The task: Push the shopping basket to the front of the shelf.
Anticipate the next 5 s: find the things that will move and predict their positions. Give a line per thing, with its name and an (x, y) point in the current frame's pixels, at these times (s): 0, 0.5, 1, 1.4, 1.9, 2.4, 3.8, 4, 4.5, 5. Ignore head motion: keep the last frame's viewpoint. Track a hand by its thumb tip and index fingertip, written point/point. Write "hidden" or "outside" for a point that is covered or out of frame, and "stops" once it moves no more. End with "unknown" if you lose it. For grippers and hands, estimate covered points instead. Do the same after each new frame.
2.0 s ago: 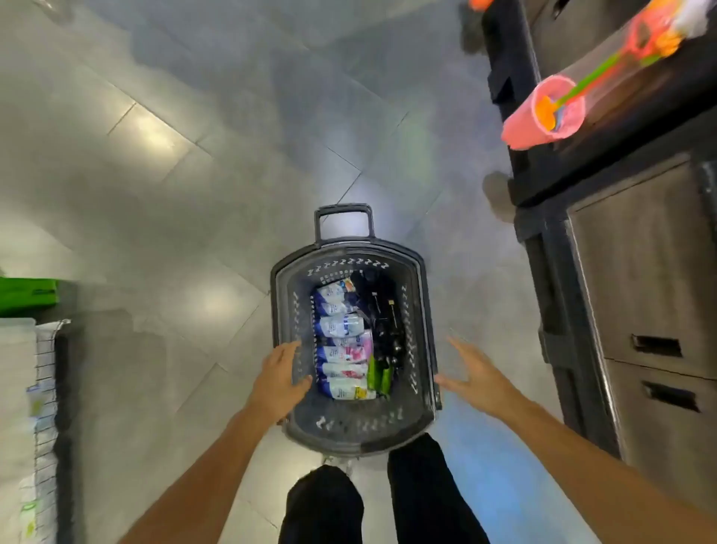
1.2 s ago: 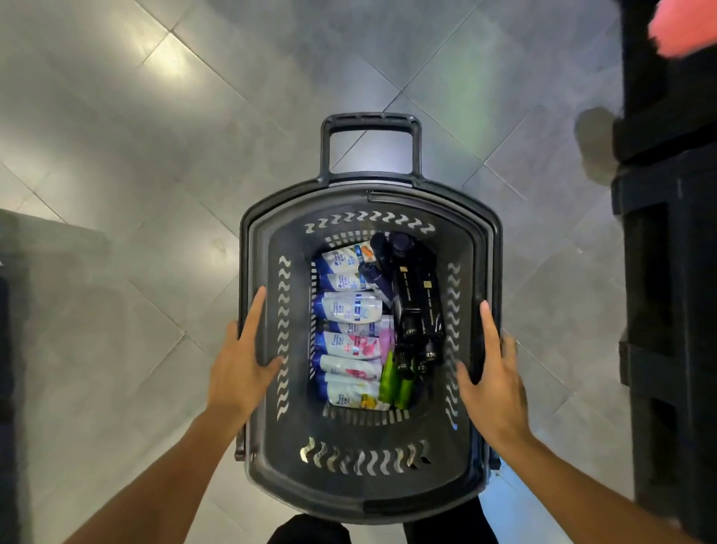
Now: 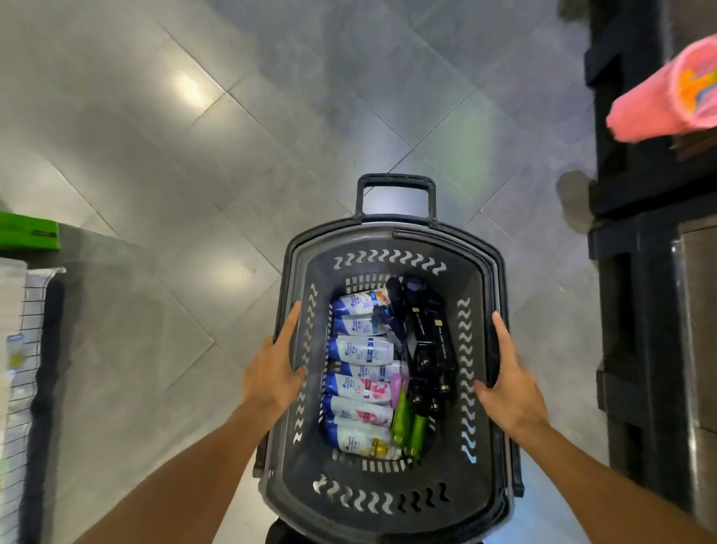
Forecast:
dark gray shopping basket: (390, 381) outside outside (220, 246) outside outside outside outside outside outside
left hand: (312, 365)/(291, 302) (220, 477)/(176, 359) (21, 474)/outside outside outside outside outside outside outside outside
right hand: (476, 380)/(502, 312) outside/(668, 434) outside (523, 227)/outside outside outside outside outside outside outside

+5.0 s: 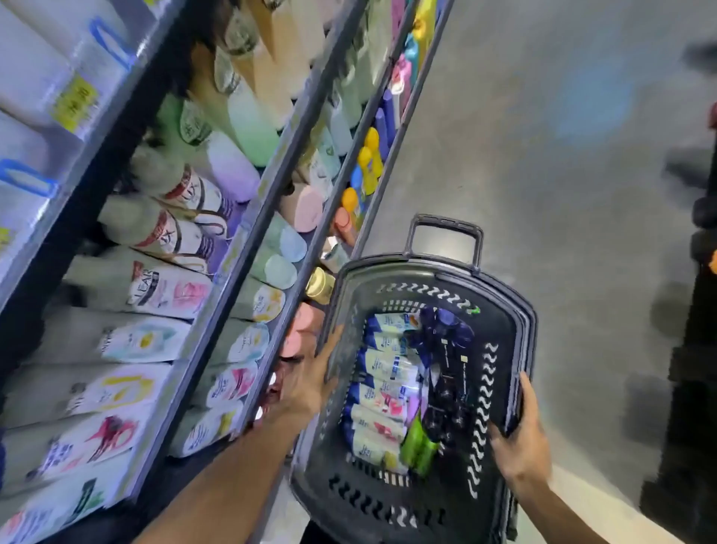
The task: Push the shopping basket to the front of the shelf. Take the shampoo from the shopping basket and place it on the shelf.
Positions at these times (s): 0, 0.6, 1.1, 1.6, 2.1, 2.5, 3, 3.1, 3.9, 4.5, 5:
dark gray shopping basket: (414, 402) (377, 402) (369, 399) (372, 397) (374, 386) (373, 388) (365, 387) stops
left hand: (331, 376)/(336, 324) (311, 384)/(316, 343) (297, 387)/(310, 348) (306, 474)/(270, 470) (325, 486)/(313, 492) (330, 499)/(320, 496) outside outside outside outside (340, 508)/(321, 487)
right hand: (493, 428)/(524, 369) (424, 416)/(444, 374) (404, 420)/(432, 382) (402, 425)/(431, 384) (409, 428)/(436, 382) (410, 444)/(429, 396) outside/(439, 501) outside/(454, 525) outside (466, 512)/(414, 473) (364, 377)/(350, 369)

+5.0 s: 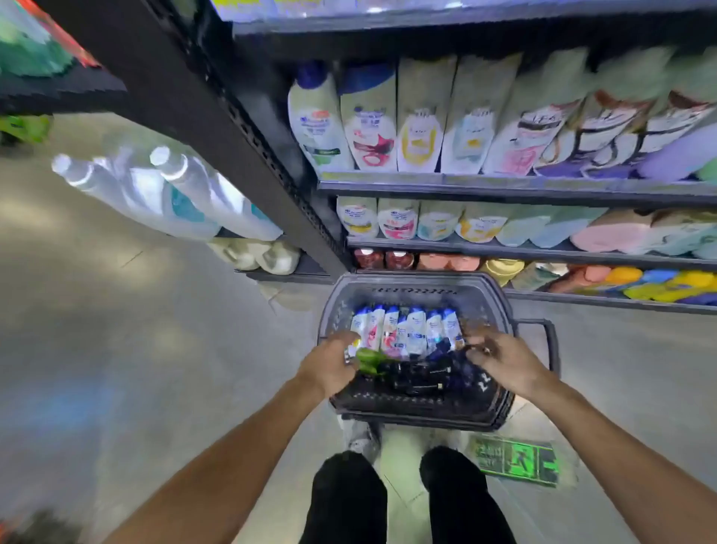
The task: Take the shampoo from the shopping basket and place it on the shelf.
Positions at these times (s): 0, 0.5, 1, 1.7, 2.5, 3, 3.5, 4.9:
yellow-label Head & Shoulders shampoo bottle: (357, 330) (357, 330) (357, 330) (362, 331) (362, 328) (362, 326) (343, 307) hidden
pink-label Head & Shoulders shampoo bottle: (390, 330) (390, 330) (390, 330) (390, 327) (395, 335) (415, 330) (478, 283) hidden
left hand: (353, 363)/(358, 339) (365, 344)/(353, 323) (372, 343)/(354, 329) (369, 336)/(354, 326) (371, 334)/(360, 324) (377, 320)/(367, 307) (349, 324)/(345, 287) unknown
right hand: (469, 357)/(467, 339) (418, 357)/(412, 342) (393, 342)/(392, 331) (369, 341)/(382, 333) (397, 352)/(394, 337) (412, 351)/(412, 328) (492, 304)/(477, 286) unknown

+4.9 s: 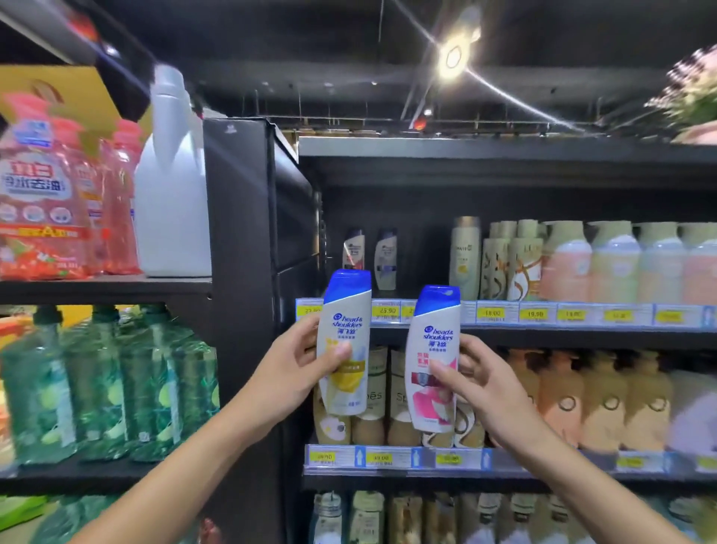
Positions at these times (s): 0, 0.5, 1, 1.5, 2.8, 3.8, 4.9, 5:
yellow-label Head & Shoulders shampoo bottle: (345, 342) (382, 227) (366, 257) (354, 263) (336, 262) stops
pink-label Head & Shoulders shampoo bottle: (432, 359) (460, 293) (463, 266) (454, 273) (442, 273) (382, 265) (372, 266) (372, 266)
left hand: (347, 345)/(348, 317) (379, 244)/(379, 211) (369, 259)/(362, 243) (363, 270)/(356, 264) (361, 247)/(338, 209) (270, 243)/(263, 195) (281, 282)/(271, 227) (284, 323)/(272, 271)
right hand: (436, 370)/(434, 344) (472, 306)/(461, 281) (468, 281)/(461, 256) (459, 286)/(452, 262) (446, 286)/(442, 262) (383, 278)/(383, 263) (393, 289)/(390, 264) (403, 351)/(394, 321)

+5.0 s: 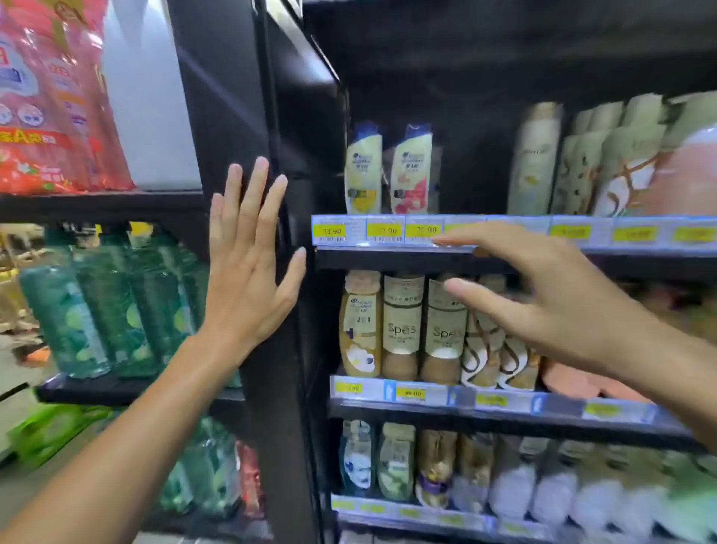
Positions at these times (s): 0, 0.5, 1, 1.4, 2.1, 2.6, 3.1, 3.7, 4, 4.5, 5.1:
left hand: (296, 247)/(275, 177) outside outside outside outside outside outside outside outside outside outside
right hand: (447, 283)/(436, 242) outside outside outside outside outside outside outside outside outside outside

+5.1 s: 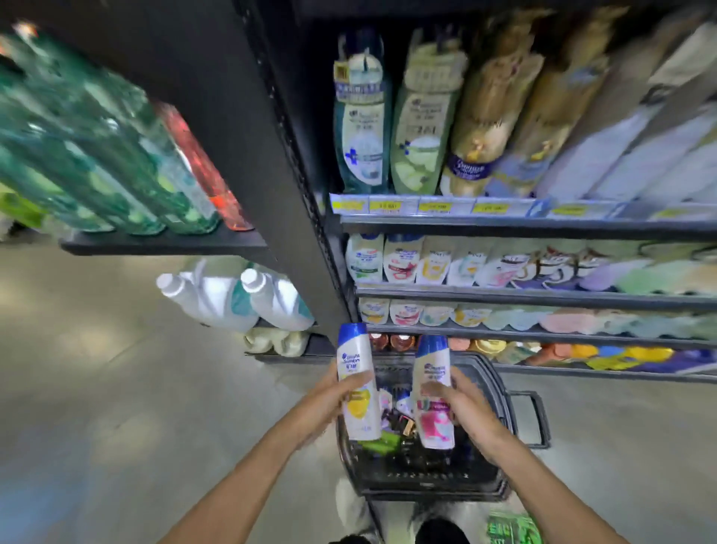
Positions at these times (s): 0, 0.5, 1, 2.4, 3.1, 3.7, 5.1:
yellow-label Head & Shoulders shampoo bottle: (358, 381) (318, 323) outside hidden hidden hidden hidden
pink-label Head & Shoulders shampoo bottle: (432, 391) (436, 333) outside hidden hidden hidden hidden
left hand: (374, 383)/(366, 365) (354, 353)/(317, 291) (348, 2)/outside unknown
right hand: (418, 387)/(421, 373) (429, 341)/(433, 299) outside unknown

